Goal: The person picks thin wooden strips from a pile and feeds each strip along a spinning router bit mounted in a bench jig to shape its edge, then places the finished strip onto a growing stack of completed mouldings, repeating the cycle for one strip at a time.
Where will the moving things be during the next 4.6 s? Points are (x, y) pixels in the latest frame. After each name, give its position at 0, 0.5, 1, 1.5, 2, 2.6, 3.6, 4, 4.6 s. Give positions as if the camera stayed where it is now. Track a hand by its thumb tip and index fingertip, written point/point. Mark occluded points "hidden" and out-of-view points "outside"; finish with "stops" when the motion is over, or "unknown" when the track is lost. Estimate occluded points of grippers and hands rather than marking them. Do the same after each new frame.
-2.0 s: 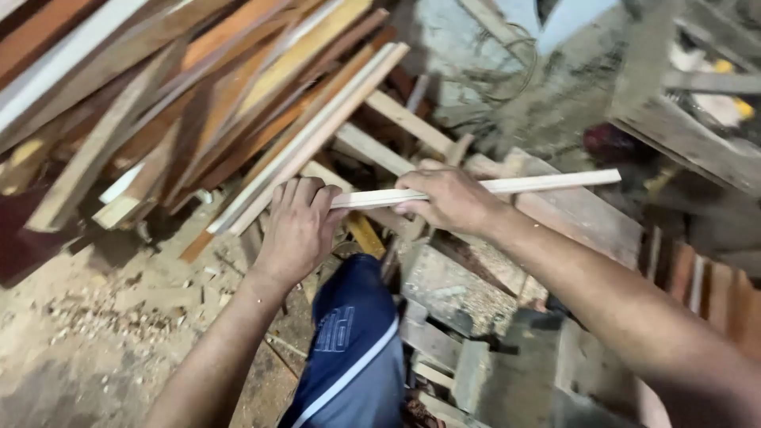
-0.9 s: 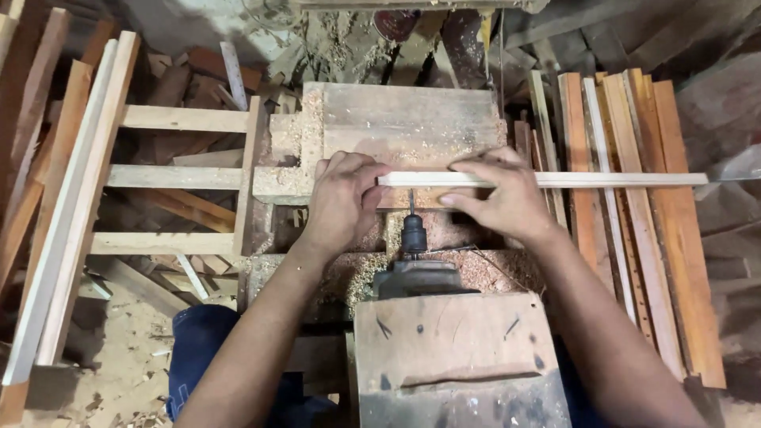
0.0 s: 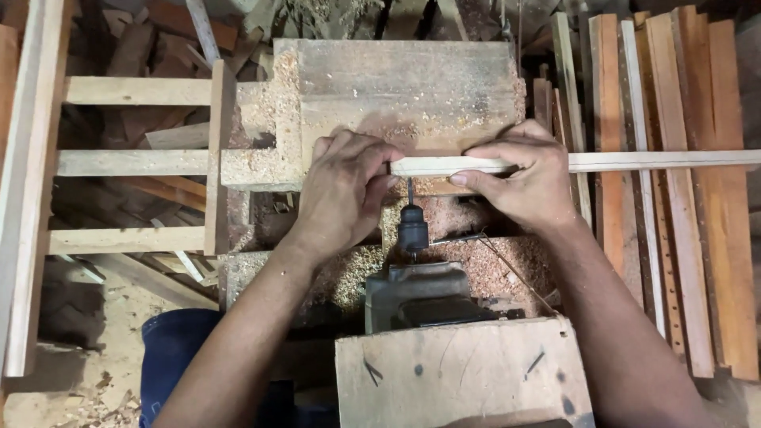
pale grooved wooden strip: (561, 163) (552, 161) (550, 167) (538, 159) (536, 161) (527, 158) (504, 152) (504, 160) (489, 155)
left hand: (395, 178)/(400, 164) (391, 178)/(385, 159) (384, 181)/(384, 166) (364, 180)/(360, 163) (363, 180)/(359, 166) (380, 178)/(375, 156) (351, 170)/(350, 156) (371, 177)/(366, 157) (370, 174)/(358, 156)
right hand: (453, 176)/(467, 154) (438, 171)/(448, 153) (436, 176)/(445, 155) (453, 175)/(464, 152) (450, 173)/(463, 152) (442, 172)/(450, 151) (455, 168)/(461, 144) (446, 175)/(455, 153) (453, 171)/(460, 147)

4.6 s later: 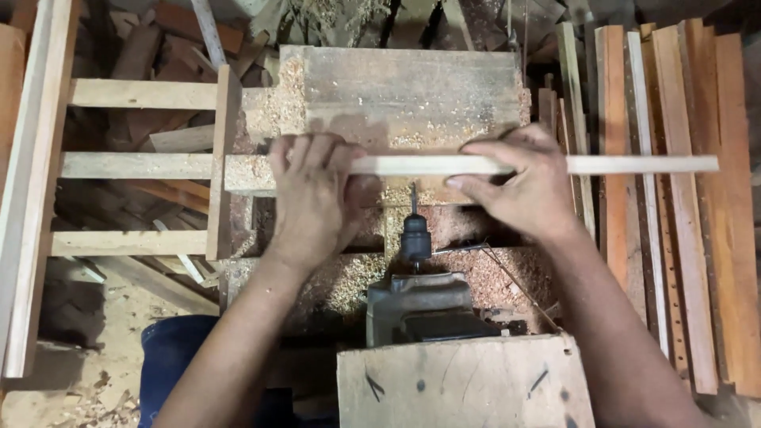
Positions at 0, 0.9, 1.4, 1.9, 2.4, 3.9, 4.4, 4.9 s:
pale grooved wooden strip: (495, 164) (497, 167) (489, 163) (496, 163) (497, 163) (483, 164) (504, 165) (510, 166)
left hand: (374, 180)/(363, 161) (379, 182)/(374, 162) (370, 179)/(369, 142) (344, 176)/(345, 157) (346, 178)/(346, 159) (372, 178)/(365, 156) (356, 181)/(352, 164) (363, 182)/(367, 162)
right hand: (457, 179)/(466, 155) (456, 180)/(466, 160) (448, 175)/(456, 154) (467, 173)/(479, 150) (470, 175)/(482, 152) (459, 174)/(466, 155) (479, 175)/(490, 153) (469, 177)/(478, 155)

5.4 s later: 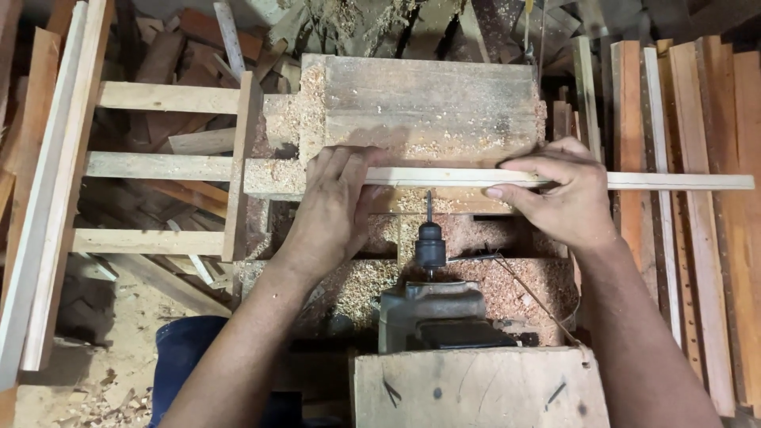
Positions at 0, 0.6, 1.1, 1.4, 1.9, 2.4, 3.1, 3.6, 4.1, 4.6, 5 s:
pale grooved wooden strip: (529, 178) (529, 182) (534, 183) (536, 182) (530, 184) (526, 186) (526, 189) (500, 173) (471, 178) (471, 185) (454, 180)
left hand: (374, 195)/(383, 170) (384, 191)/(384, 173) (383, 192)/(383, 174) (385, 192)/(383, 175) (384, 191)/(382, 176) (386, 192)/(386, 179) (380, 189)/(385, 178) (358, 183)/(369, 163) (394, 190)/(391, 167) (395, 193)/(392, 175) (404, 191)/(402, 170)
right hand: (487, 190)/(498, 170) (483, 189)/(492, 170) (484, 189)/(496, 170) (481, 191)/(495, 170) (481, 189)/(493, 171) (478, 192)/(488, 174) (483, 195)/(495, 178) (503, 190)/(517, 163) (485, 190)/(496, 170) (479, 192)/(493, 173) (472, 188)/(481, 171)

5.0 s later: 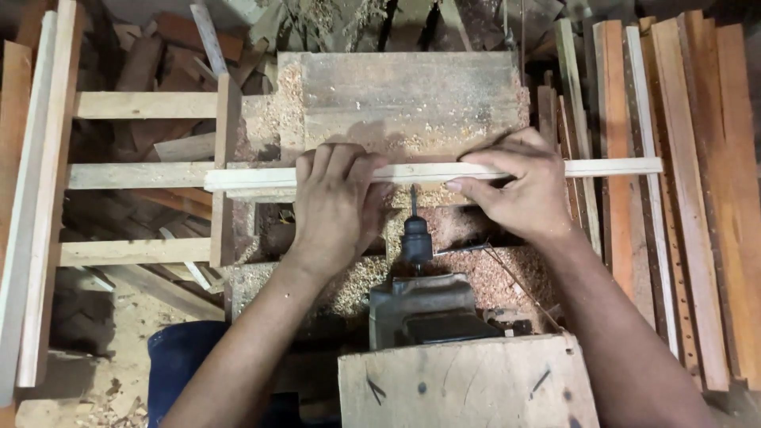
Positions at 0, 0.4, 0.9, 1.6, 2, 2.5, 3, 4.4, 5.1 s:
pale grooved wooden strip: (435, 172) (431, 177) (409, 173) (393, 172) (387, 176) (362, 173) (360, 181) (316, 179) (302, 174)
left hand: (386, 186)/(383, 164) (381, 187)/(378, 171) (360, 190)/(352, 171) (385, 184)/(381, 163) (383, 188)/(375, 168) (383, 188)/(376, 164) (381, 193)/(377, 173) (379, 188)/(373, 165) (387, 188)/(379, 161)

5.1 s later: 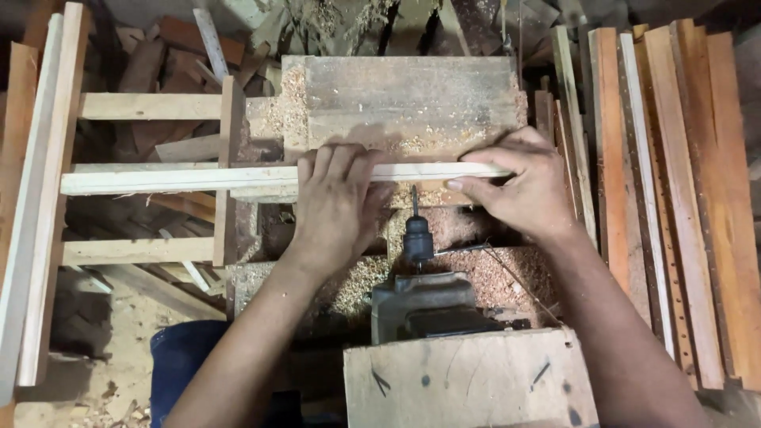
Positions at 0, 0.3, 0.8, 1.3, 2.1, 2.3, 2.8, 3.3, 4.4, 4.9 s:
pale grooved wooden strip: (307, 176) (298, 182) (283, 179) (267, 185) (253, 185) (249, 187) (228, 183) (223, 187) (192, 185) (186, 188)
left hand: (390, 190)/(382, 163) (381, 189)/(376, 172) (368, 188)/(365, 168) (378, 189)/(375, 172) (382, 188)/(378, 171) (382, 191)/(379, 176) (387, 189)/(381, 170) (383, 195)/(379, 174) (383, 186)/(373, 169) (389, 189)/(387, 171)
right hand: (455, 183)/(464, 164) (451, 185)/(460, 165) (452, 176)/(457, 156) (440, 184)/(448, 168) (440, 182)/(447, 166) (438, 186)/(443, 171) (441, 183)/(443, 166) (436, 189)/(442, 172) (438, 181)/(435, 161) (432, 183)/(428, 166)

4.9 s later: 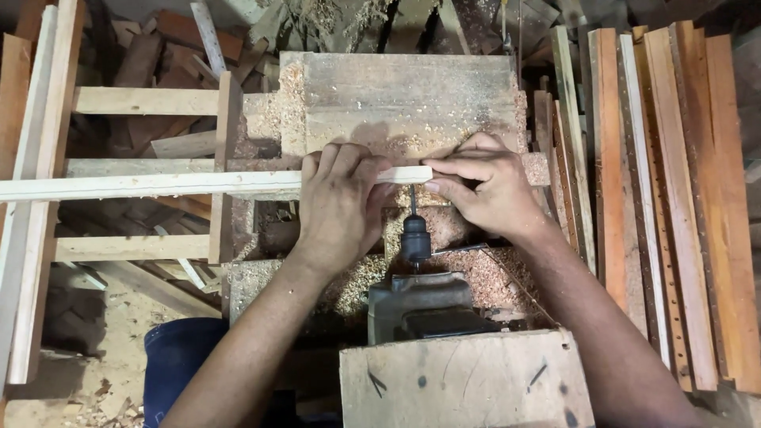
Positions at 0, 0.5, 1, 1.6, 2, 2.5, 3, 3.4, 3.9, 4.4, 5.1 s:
pale grooved wooden strip: (181, 184) (179, 185) (255, 173) (641, 180) outside outside hidden hidden hidden hidden hidden
whitish thin wooden strip: (20, 204) (20, 204) (20, 204) (20, 204) (20, 204) (20, 204) (20, 204) (19, 196) outside (42, 243) outside
left hand: (387, 188)/(385, 170) (388, 192)/(388, 176) (316, 178)/(325, 154) (652, 221)/(645, 218) (725, 282)/(735, 244) outside/(743, 157) (132, 250)/(113, 265) (3, 347)/outside outside outside outside
right hand: (430, 183)/(427, 165) (434, 188)/(431, 171) (469, 182)/(489, 161) (704, 339)/(721, 319) outside (738, 291)/outside (316, 265)/(299, 218) (38, 317)/outside (7, 326)/outside (70, 315)/(58, 302) outside

